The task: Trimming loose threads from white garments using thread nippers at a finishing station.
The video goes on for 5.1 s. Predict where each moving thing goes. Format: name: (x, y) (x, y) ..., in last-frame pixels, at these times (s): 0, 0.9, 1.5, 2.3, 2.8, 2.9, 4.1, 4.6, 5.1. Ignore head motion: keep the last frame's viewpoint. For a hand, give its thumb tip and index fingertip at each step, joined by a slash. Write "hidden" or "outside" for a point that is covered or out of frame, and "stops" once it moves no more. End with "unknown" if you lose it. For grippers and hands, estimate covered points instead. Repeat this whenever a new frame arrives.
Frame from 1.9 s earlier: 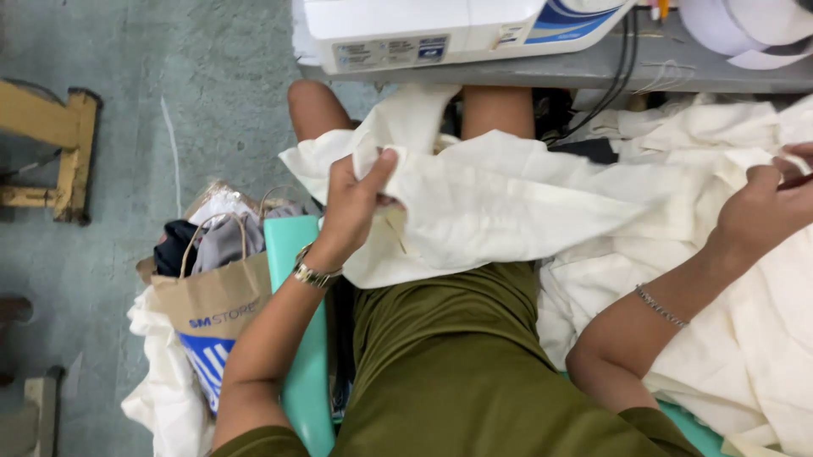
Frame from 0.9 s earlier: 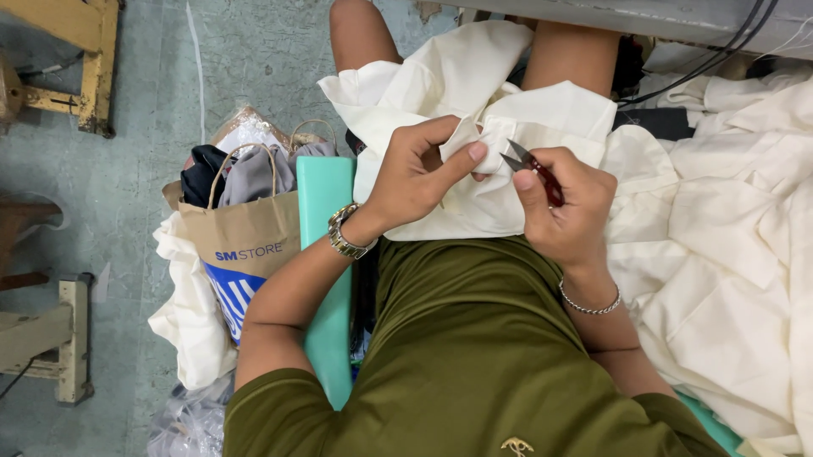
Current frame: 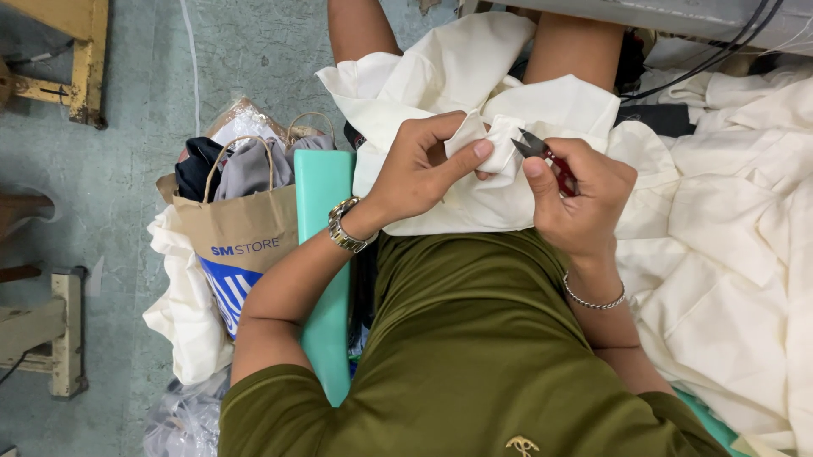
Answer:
red-handled thread nippers: (549, 159) (542, 166) (536, 166) (532, 170) (542, 166) (549, 165) (529, 180) (523, 179) (551, 163)
right hand: (530, 152)/(535, 159) (523, 155)/(523, 166) (517, 162)/(521, 166) (507, 164)/(518, 165) (522, 164)/(530, 164) (530, 163)/(536, 163) (511, 174)/(515, 181) (504, 171)/(511, 179) (516, 140)/(524, 139)

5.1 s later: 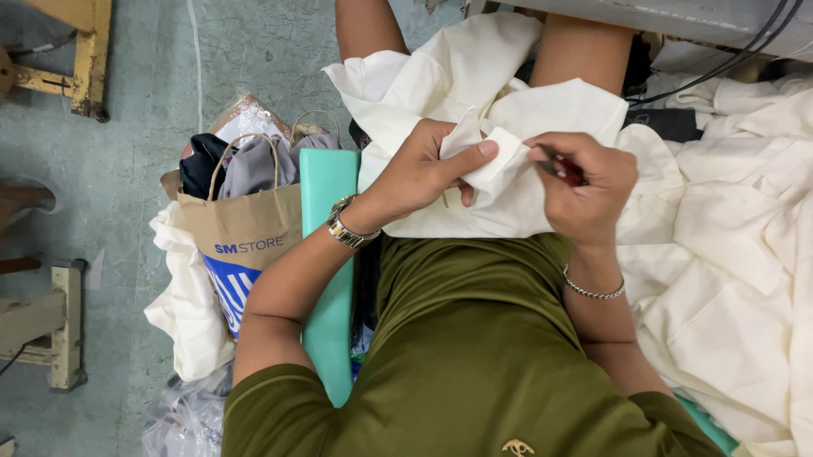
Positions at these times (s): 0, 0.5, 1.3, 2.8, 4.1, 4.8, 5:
white garment: (474, 126) (477, 126) (480, 124) (493, 117) (491, 122) stops
red-handled thread nippers: (561, 166) (555, 166) (595, 167) (570, 174) (535, 165) (534, 165) (526, 162)
left hand: (496, 146)/(494, 172) (495, 148)/(488, 171) (491, 137)/(480, 162) (494, 184)/(490, 180) (488, 133)/(502, 151) (476, 113)/(493, 132) (476, 112)/(493, 131)
right hand: (526, 142)/(535, 141) (525, 151)/(532, 145) (560, 144)/(569, 133) (531, 162)/(535, 169) (522, 155)/(518, 161) (525, 154)/(515, 167) (514, 156)/(512, 164)

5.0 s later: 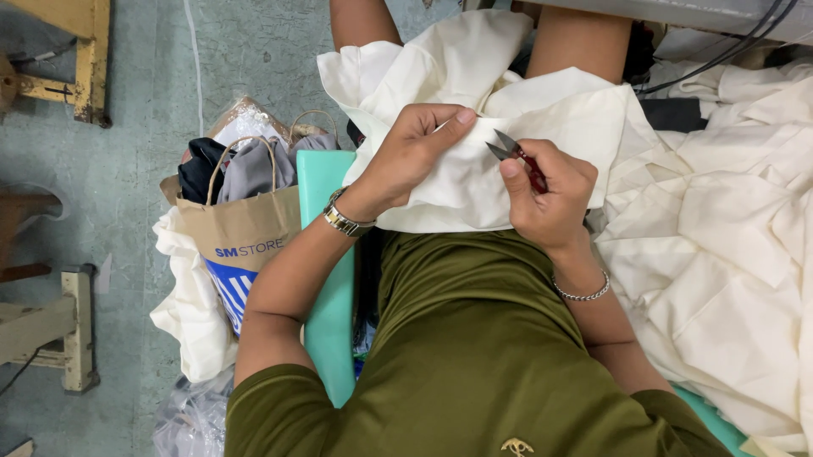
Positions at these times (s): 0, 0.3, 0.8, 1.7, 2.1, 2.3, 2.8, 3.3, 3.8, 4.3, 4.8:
red-handled thread nippers: (523, 159) (535, 158) (537, 162) (564, 187) (553, 167) (533, 167) (531, 160) (535, 164) stops
left hand: (472, 109)/(490, 128) (470, 109)/(483, 131) (472, 111)/(484, 135) (497, 183)/(515, 157) (480, 148)/(503, 169) (482, 135)/(503, 150) (491, 147)/(501, 151) (493, 151)/(502, 150) (493, 148)/(503, 146) (481, 134)/(496, 135) (479, 134)/(493, 134)
right hand: (511, 153)/(510, 161) (522, 151)/(518, 161) (524, 153)/(518, 158) (530, 169)/(534, 178) (542, 180)/(536, 141) (516, 171)/(518, 160) (509, 163)/(517, 153) (514, 165)/(517, 159) (524, 164)/(526, 164) (538, 158)/(525, 170) (533, 157)/(521, 169)

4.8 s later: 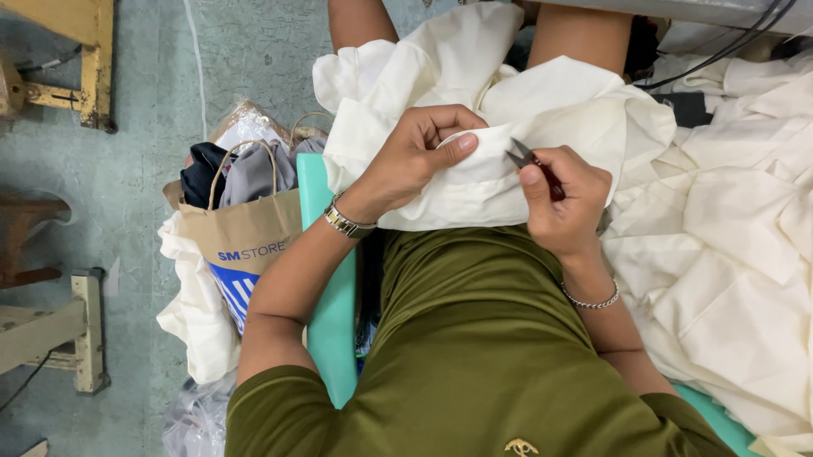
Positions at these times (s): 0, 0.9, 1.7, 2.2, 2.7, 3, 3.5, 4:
white garment: (488, 117) (479, 122) (469, 106) stops
red-handled thread nippers: (537, 165) (570, 132) (582, 145) (585, 146) (584, 157) (528, 166) stops
left hand: (476, 134)/(491, 135) (464, 141)/(466, 149) (496, 145)/(498, 165) (484, 143)/(491, 162) (482, 136)/(485, 157) (487, 143)/(497, 155) (490, 147)/(500, 150) (490, 154)/(501, 152)
right hand: (531, 158)/(519, 169) (540, 132)/(555, 110) (555, 130)/(547, 128) (554, 114)/(552, 121) (579, 158)/(574, 172) (504, 165)/(514, 159) (519, 172)/(512, 173) (512, 164)/(510, 165)

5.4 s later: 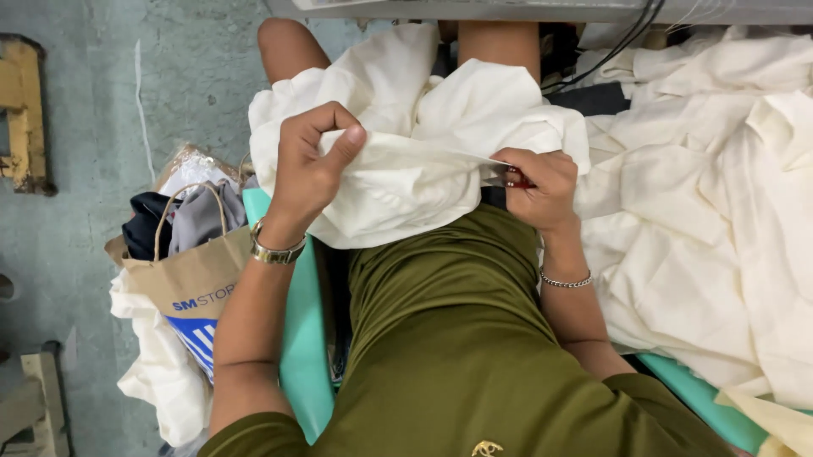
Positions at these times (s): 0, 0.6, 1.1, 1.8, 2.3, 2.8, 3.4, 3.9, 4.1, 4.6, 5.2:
white garment: (419, 137) (423, 135) (409, 140) (400, 128) (402, 127) (404, 129) (404, 131) (405, 137) (400, 138) (392, 129) (391, 141)
red-handled thread nippers: (513, 175) (544, 180) (568, 93) (452, 166) (476, 168) (469, 171) (488, 166) (495, 140) (496, 149) (495, 146) (465, 144)
left hand: (365, 127)/(365, 145) (439, 165)/(437, 199) (388, 147)/(412, 153) (407, 170)/(431, 160) (405, 174)/(431, 159) (417, 178)/(436, 168) (414, 168)/(432, 158) (395, 157)/(404, 163) (374, 158)/(380, 154) (422, 171)/(432, 176) (395, 134)/(409, 137)
right hand: (505, 158)/(494, 163) (529, 165)/(512, 167) (550, 74)/(550, 72) (430, 167)/(443, 164) (455, 168)/(465, 169) (448, 169)/(455, 174) (467, 166)/(480, 170) (474, 129)/(474, 142) (477, 139)/(480, 155) (469, 138)/(465, 140) (441, 152)/(452, 138)

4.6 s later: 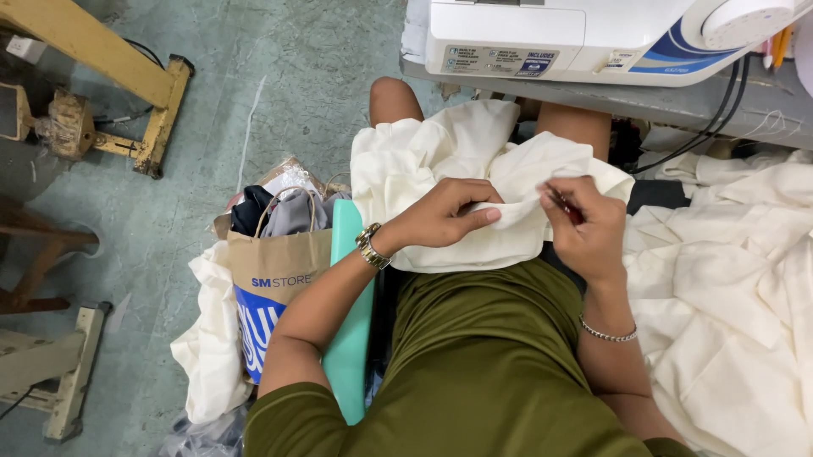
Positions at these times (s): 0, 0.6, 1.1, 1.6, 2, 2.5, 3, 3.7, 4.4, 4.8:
red-handled thread nippers: (565, 206) (540, 198) (523, 202) (530, 210) (535, 209) (533, 210) (576, 199) (587, 192) (534, 207) (540, 211)
left hand: (499, 212)/(506, 218) (483, 178)/(493, 183) (493, 198)/(502, 189) (490, 196)/(499, 189) (487, 185)/(501, 188) (487, 187)/(499, 194) (474, 176)/(483, 185) (506, 208)/(519, 211) (501, 201)/(510, 202) (497, 200)/(511, 200)
right hand: (543, 194)/(539, 195) (518, 200)/(528, 192) (499, 202)/(514, 194) (509, 209)/(516, 205) (521, 202)/(516, 206) (519, 202)/(520, 203) (564, 185)/(564, 189) (560, 183)/(561, 181) (511, 213)/(525, 198) (523, 216)/(529, 207)

